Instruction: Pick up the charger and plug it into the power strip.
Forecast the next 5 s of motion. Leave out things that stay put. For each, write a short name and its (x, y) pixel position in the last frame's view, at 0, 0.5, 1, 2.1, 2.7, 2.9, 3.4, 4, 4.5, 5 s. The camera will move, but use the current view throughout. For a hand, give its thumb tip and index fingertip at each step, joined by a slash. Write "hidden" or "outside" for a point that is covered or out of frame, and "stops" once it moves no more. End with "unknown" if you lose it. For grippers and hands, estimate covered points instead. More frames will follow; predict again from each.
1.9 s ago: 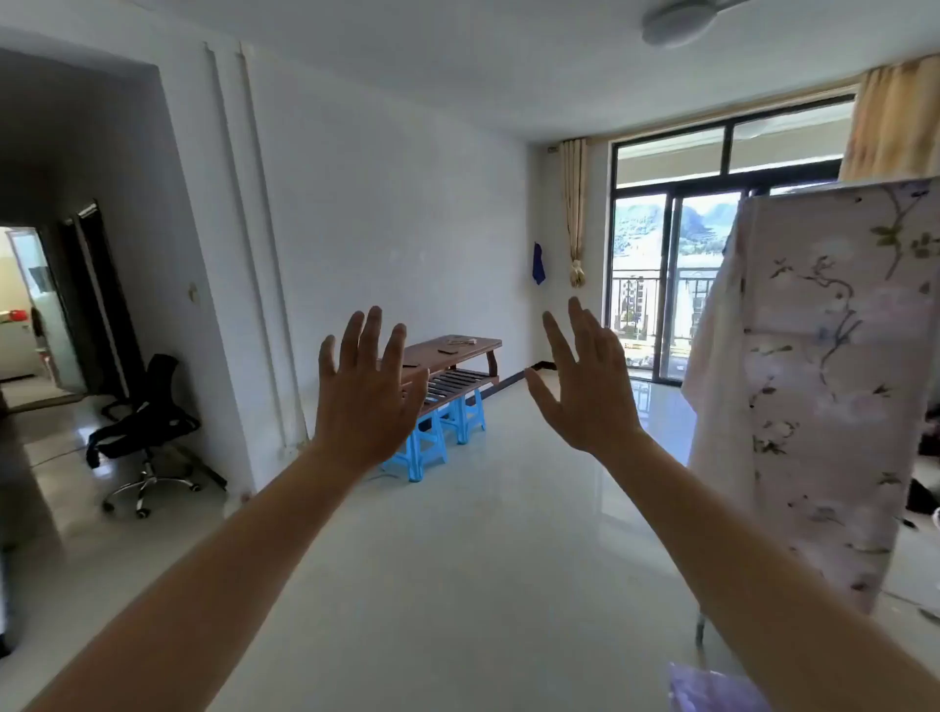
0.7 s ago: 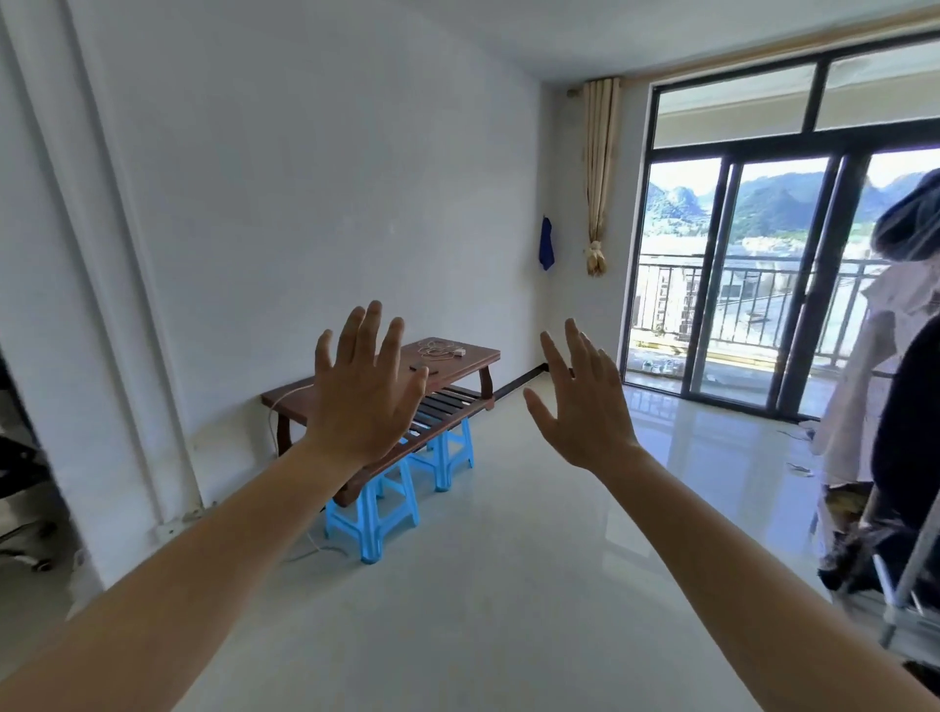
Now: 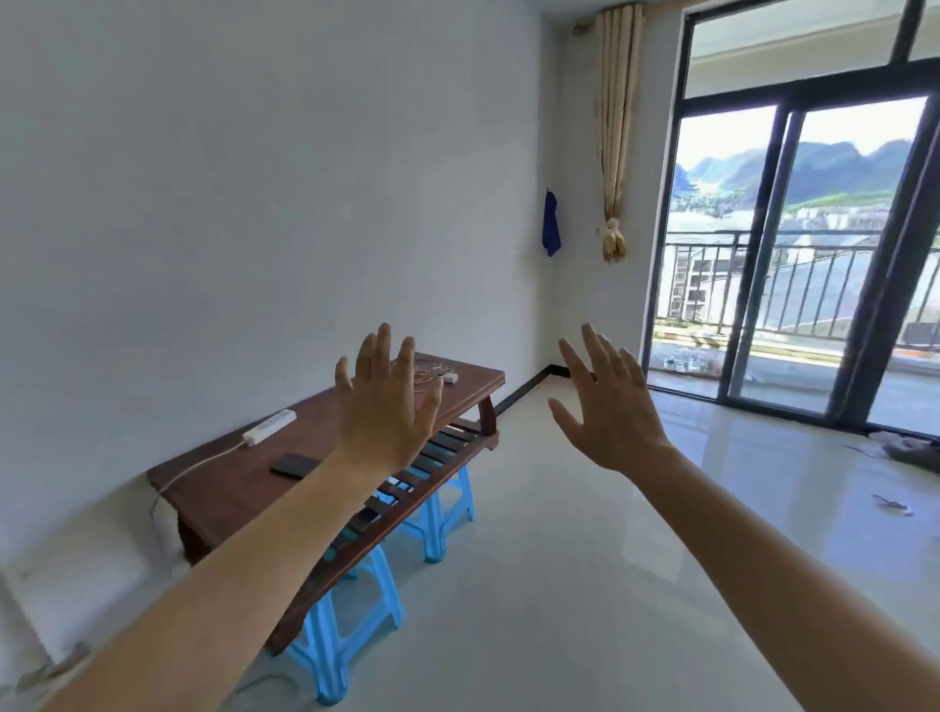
small white charger: hidden (439, 368) (439, 368) (436, 374) (419, 330) (415, 346) (378, 350) (315, 366) (301, 387) (305, 416)
white charging cable: hidden hidden hidden (400, 365) (397, 349) (401, 350) (399, 358) (364, 387) (378, 381) (382, 409)
left hand: (435, 379)/(407, 344) (420, 301)/(400, 290) (420, 305)/(408, 300) (417, 393)/(409, 393) (406, 374)/(400, 376) (394, 351)/(392, 358) (377, 348)/(378, 352) (313, 363)/(308, 367) (296, 381)/(294, 386) (269, 433)/(252, 429)
right hand: (551, 402)/(568, 342) (486, 315)/(493, 286) (465, 322)/(468, 306) (430, 371)/(438, 372) (418, 330)/(417, 333) (414, 345)/(413, 347) (400, 360)/(392, 359) (375, 382)/(366, 377) (308, 394)/(298, 387) (306, 413)/(308, 414)

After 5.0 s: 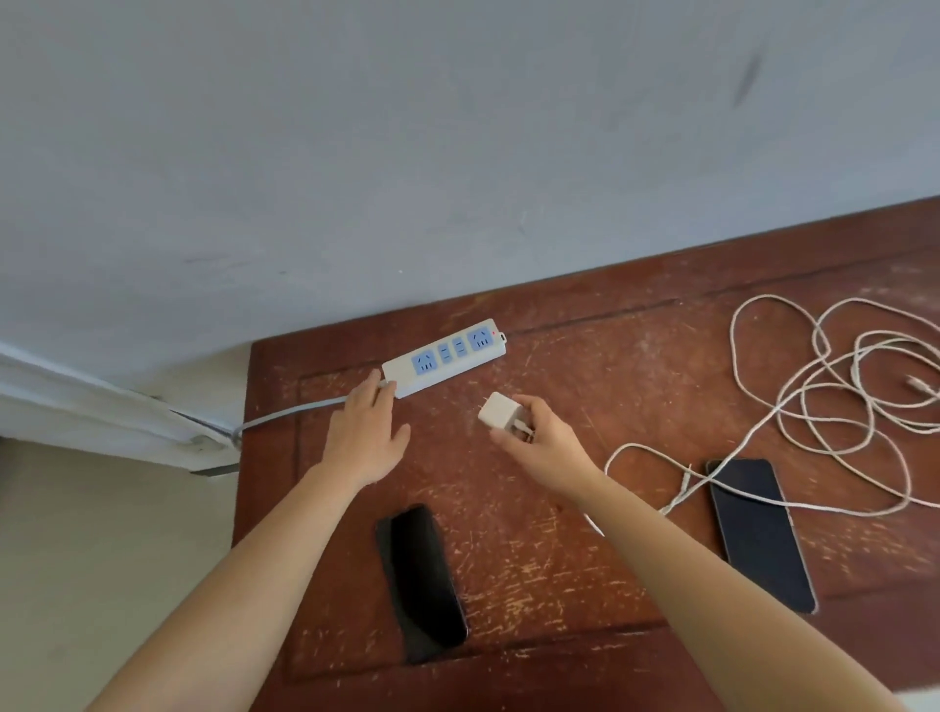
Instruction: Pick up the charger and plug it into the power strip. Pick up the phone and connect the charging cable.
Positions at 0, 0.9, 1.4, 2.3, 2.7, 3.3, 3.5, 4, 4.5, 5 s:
small white charger: (501, 413) (422, 382) (413, 371) (418, 357) (417, 365) stops
white charging cable: (705, 477) (648, 438) (657, 416) (658, 392) (711, 391) (711, 391) (711, 391) (727, 409) (709, 479) (709, 440)
left hand: (409, 422)/(389, 379) (396, 425)/(383, 381) (396, 423)/(383, 379) (388, 416)/(381, 380) (384, 444)/(384, 402) (551, 482)/(565, 430) (559, 470)/(582, 436) (529, 526)/(526, 513) (403, 532)/(408, 531) (430, 544)/(357, 530)
right hand: (497, 428)/(512, 401) (427, 381)/(429, 367) (409, 370)/(417, 363) (397, 354)/(415, 343) (493, 386)/(531, 353) (651, 526)/(655, 481) (654, 542)/(657, 486) (652, 526)/(654, 499) (444, 595)/(436, 534) (544, 587)/(521, 576)

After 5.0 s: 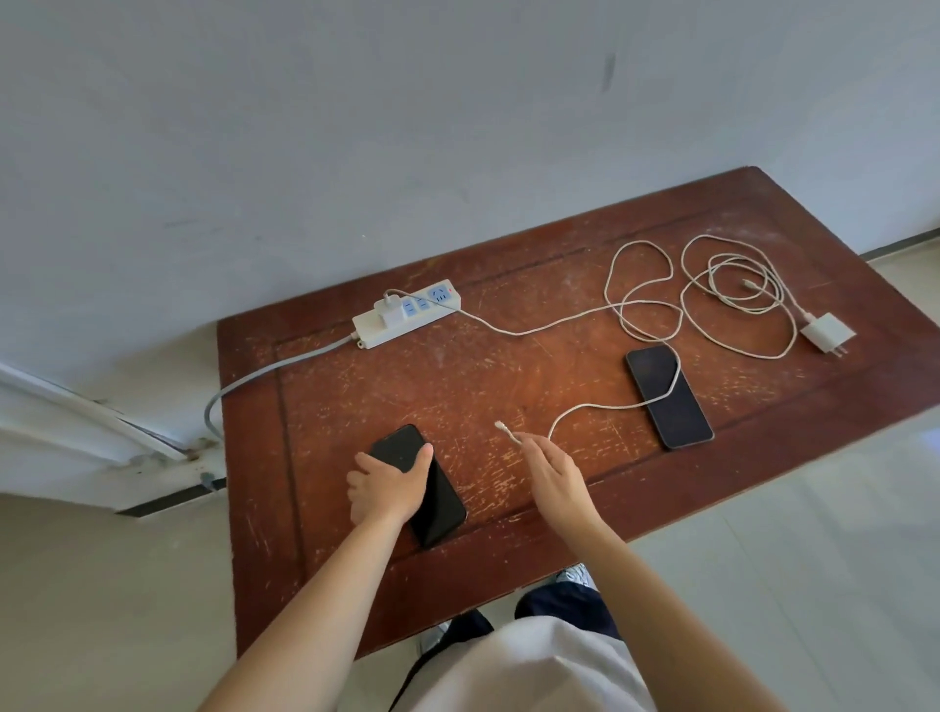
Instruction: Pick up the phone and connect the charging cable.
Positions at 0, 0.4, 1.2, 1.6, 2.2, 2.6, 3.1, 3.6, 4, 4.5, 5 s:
black smartphone: (425, 487) (418, 480) (329, 400) (337, 395) (360, 401) (369, 400) (379, 395) (385, 388) (380, 394) (378, 401) (384, 416)
left hand: (427, 444)/(355, 456) (447, 463)/(370, 463) (252, 386)/(319, 357) (275, 377)/(335, 342) (298, 376)/(361, 348) (293, 372)/(374, 343) (289, 365)/(381, 345) (315, 350)/(377, 332) (322, 384)/(368, 354) (327, 393)/(357, 378) (355, 424)/(362, 409)
right hand: (528, 437)/(508, 440) (517, 443)/(505, 426) (432, 418)/(411, 433) (433, 440)/(413, 451) (469, 448)/(449, 468) (468, 459)/(457, 492) (451, 444)/(427, 454) (458, 421)/(431, 428) (450, 419)/(425, 423) (448, 430)/(425, 429) (437, 449)/(424, 441)

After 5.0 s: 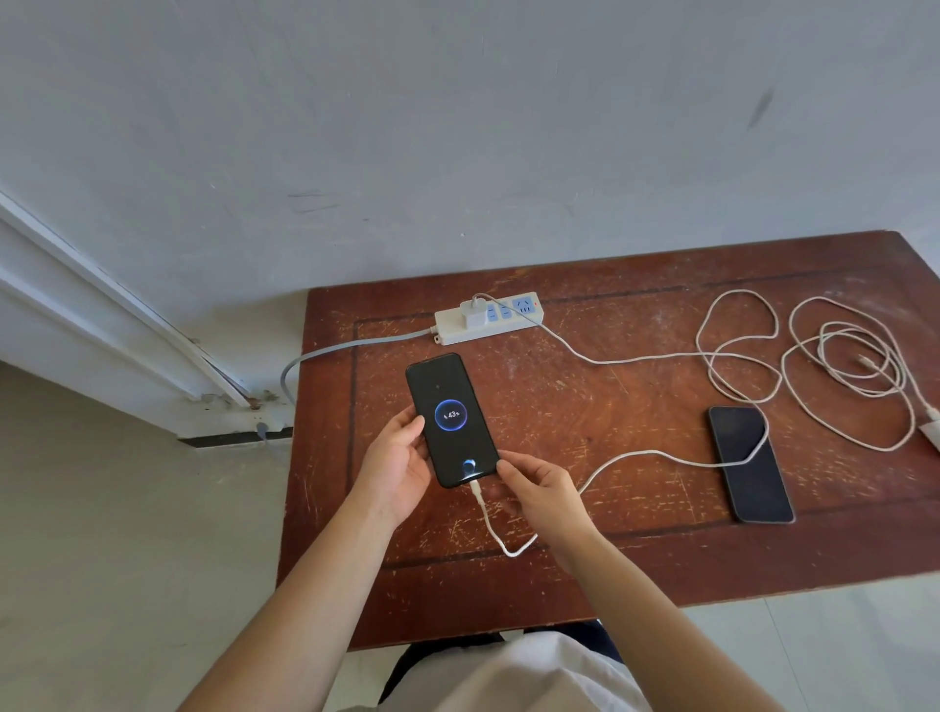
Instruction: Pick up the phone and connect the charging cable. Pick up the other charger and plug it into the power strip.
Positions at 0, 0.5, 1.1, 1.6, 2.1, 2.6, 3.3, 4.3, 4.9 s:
large white charger: (933, 433) (933, 433) (933, 433) (933, 433) (933, 433) (933, 433) outside (832, 311) (600, 276)
black smartphone: (452, 418) (429, 433) (416, 435) (406, 425) stops
white charging cable: (856, 361) (856, 361) (856, 361) (856, 361) (856, 361) (856, 361) (861, 362) (725, 378) (786, 392)
left hand: (425, 421)/(433, 407) (402, 429)/(410, 418) (395, 405)/(397, 421) (445, 409)/(435, 396) (715, 419)/(683, 387) (843, 440)/(836, 396) (803, 414)/(815, 412) (652, 380)/(656, 370) (496, 363)/(485, 331)
right hand: (501, 465)/(489, 453) (470, 497)/(453, 461) (459, 490)/(434, 461) (582, 462)/(606, 437) (842, 505)/(869, 485) outside outside (856, 308)/(830, 309) (603, 270)/(606, 266)

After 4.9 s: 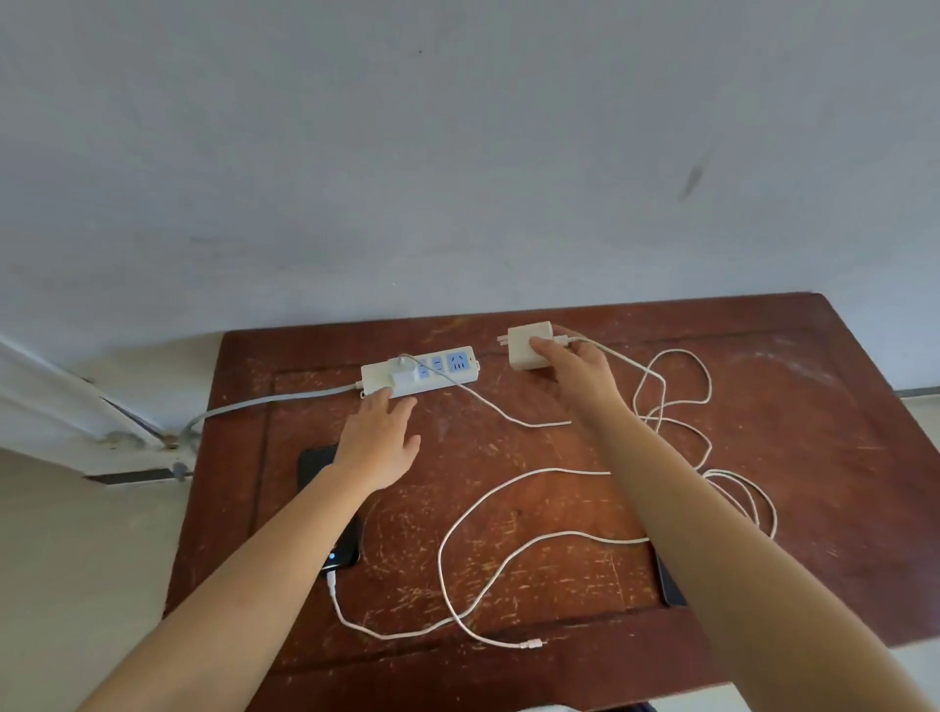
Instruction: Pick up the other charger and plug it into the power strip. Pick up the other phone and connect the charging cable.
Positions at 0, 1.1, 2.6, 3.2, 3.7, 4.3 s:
large white charger: (530, 345) (471, 360) (461, 357) (466, 366) stops
black smartphone in clear case: (670, 584) (670, 584) (670, 584) (670, 584) (670, 584) (683, 539)
white charging cable: (712, 482) (692, 478) (699, 484) (722, 516) (751, 537) (749, 532)
left hand: (420, 432)/(411, 394) (428, 434)/(406, 397) (423, 444)/(407, 399) (473, 551)/(464, 513) (549, 513)/(553, 516) (693, 573)/(653, 552)
right hand: (532, 343)/(536, 336) (474, 363)/(486, 382) (449, 350)/(455, 336) (506, 659)/(523, 588) (684, 555)/(642, 536) (907, 559)/(886, 562)

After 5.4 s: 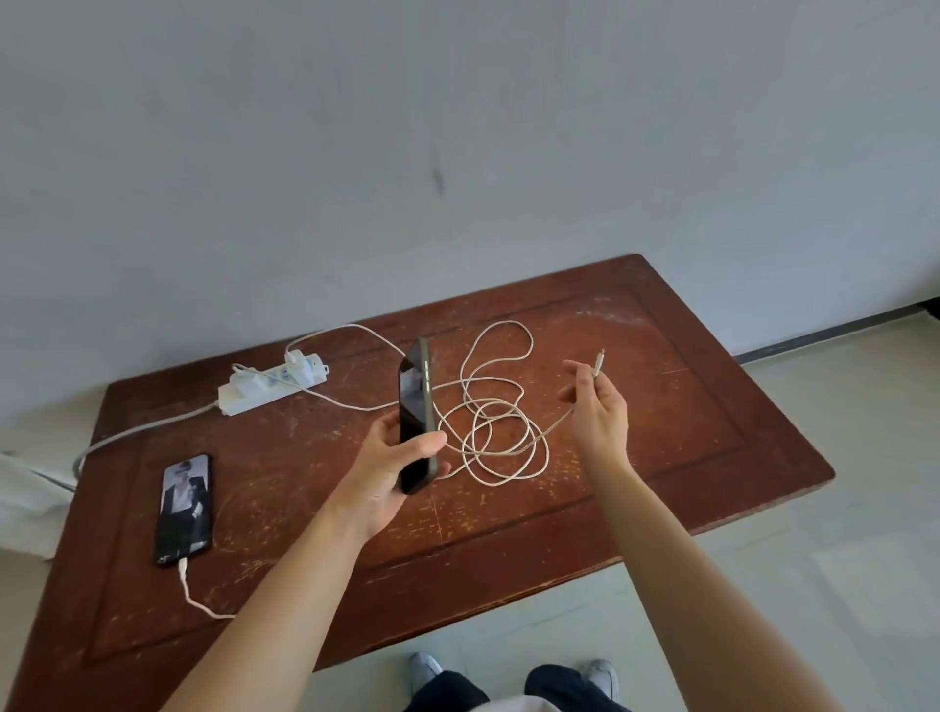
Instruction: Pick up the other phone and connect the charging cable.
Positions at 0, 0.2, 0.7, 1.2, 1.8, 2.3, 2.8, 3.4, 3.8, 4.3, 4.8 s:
black smartphone in clear case: (417, 415) (429, 372) (441, 343) (424, 351) (429, 340) (433, 343) (438, 356) (451, 362) (454, 374) (454, 381) (460, 383)
white charging cable: (496, 440) (498, 436) (509, 442) (497, 444) (497, 443) (497, 447) (502, 459) (496, 487) stops
left hand: (450, 443)/(430, 419) (440, 381)/(449, 372) (402, 323)/(464, 314) (394, 324)/(441, 314) (393, 313)/(451, 307) (390, 320)/(458, 311) (399, 330)/(461, 327) (405, 338)/(457, 332) (405, 352)/(458, 343) (404, 356)/(457, 350) (410, 357)/(463, 354)
right hand: (587, 365)/(560, 364) (585, 369)/(540, 369) (567, 412)/(524, 409) (499, 420)/(484, 420) (499, 403)/(483, 416) (498, 403)/(481, 425) (499, 416)/(479, 424) (525, 409)/(496, 431) (523, 415)/(498, 430) (522, 424)/(497, 440) (525, 431)/(503, 432)

